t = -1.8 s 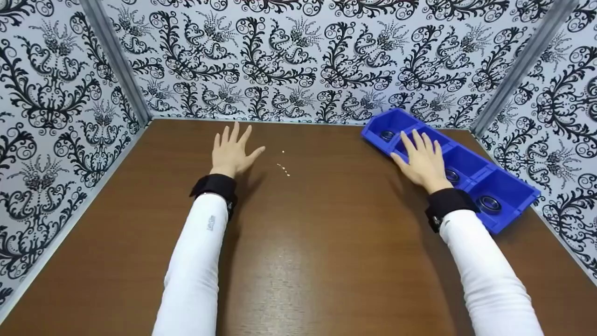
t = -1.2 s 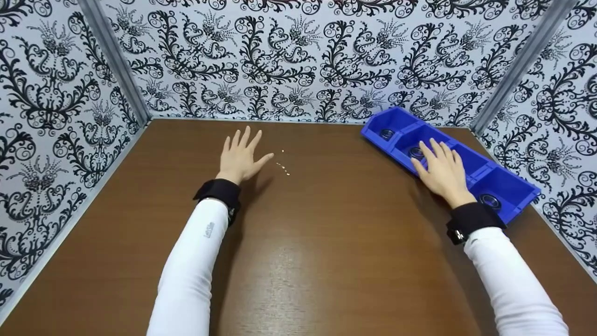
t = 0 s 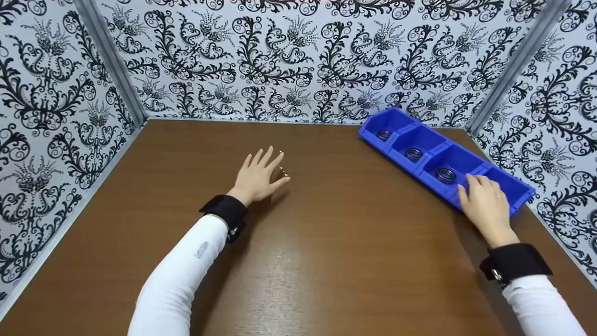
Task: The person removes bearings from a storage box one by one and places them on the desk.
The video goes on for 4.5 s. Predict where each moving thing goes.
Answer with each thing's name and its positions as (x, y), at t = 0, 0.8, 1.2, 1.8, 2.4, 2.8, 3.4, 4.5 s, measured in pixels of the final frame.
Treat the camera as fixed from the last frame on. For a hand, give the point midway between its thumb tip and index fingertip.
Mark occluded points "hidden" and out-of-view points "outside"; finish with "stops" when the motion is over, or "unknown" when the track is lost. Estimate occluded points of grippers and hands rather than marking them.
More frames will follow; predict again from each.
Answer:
right hand: (468, 183) (508, 199) (519, 206) (515, 215) stops

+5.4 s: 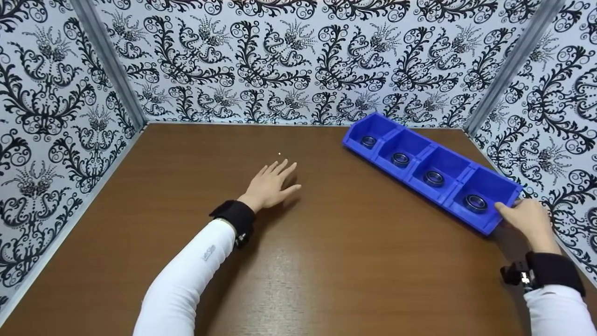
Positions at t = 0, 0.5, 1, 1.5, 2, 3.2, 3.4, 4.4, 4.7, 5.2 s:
blue four-compartment storage box: (428, 168) (422, 170) (416, 171) (409, 172) (404, 174) (390, 180) (389, 181) (376, 189) stops
black and silver ring bearing: (475, 203) (470, 202) (465, 202) (460, 202) (456, 203) (448, 205) (446, 206) (438, 210) stops
left hand: (300, 178) (301, 174) (303, 169) (304, 165) (305, 163) (301, 163) (301, 162) (298, 164) (298, 166) (295, 170)
right hand: (504, 213) (499, 210) (496, 209) (492, 208) (488, 207) (480, 207) (477, 207) (465, 212) stops

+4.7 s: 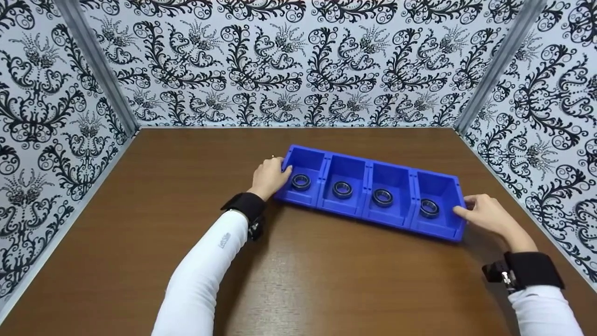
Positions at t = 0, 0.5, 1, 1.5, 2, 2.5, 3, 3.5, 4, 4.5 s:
blue four-compartment storage box: (368, 190) (366, 191) (363, 190) (356, 187) (349, 184) (345, 181) (337, 181) (326, 181) (316, 181) (309, 182)
black and silver ring bearing: (428, 207) (426, 208) (424, 206) (417, 200) (409, 195) (404, 192) (395, 188) (384, 186) (375, 185) (367, 185)
left hand: (291, 167) (288, 172) (284, 174) (277, 176) (273, 174) (268, 172) (260, 177) (249, 179) (238, 179) (230, 181)
right hand: (455, 209) (456, 207) (452, 204) (443, 199) (435, 194) (429, 189) (420, 185) (409, 183) (399, 182) (392, 180)

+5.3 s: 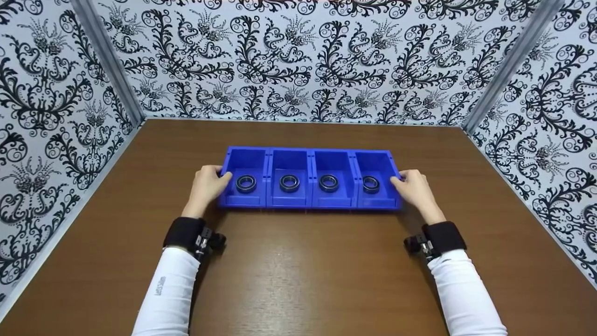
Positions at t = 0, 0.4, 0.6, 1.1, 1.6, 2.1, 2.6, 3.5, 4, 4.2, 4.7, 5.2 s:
right hand: (395, 180) (393, 182) (392, 183) (391, 183) (391, 183) (393, 184) (395, 178) (374, 181) (367, 184) (366, 186) stops

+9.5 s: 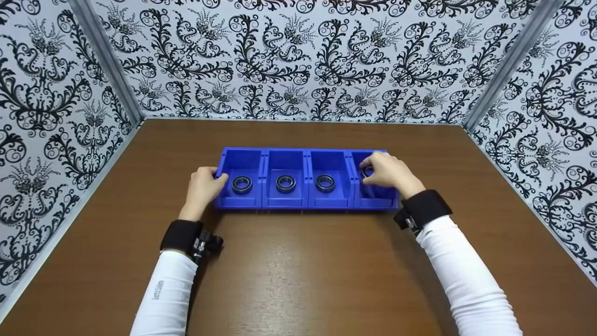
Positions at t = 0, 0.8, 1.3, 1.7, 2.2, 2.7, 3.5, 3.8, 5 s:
black and silver ring bearing: (369, 172) (371, 168) (371, 166) (372, 165) (372, 164) (373, 164) (376, 167) (379, 170) (383, 184)
right hand: (364, 176) (364, 173) (365, 170) (366, 170) (366, 169) (367, 169) (370, 172) (372, 175) (376, 190)

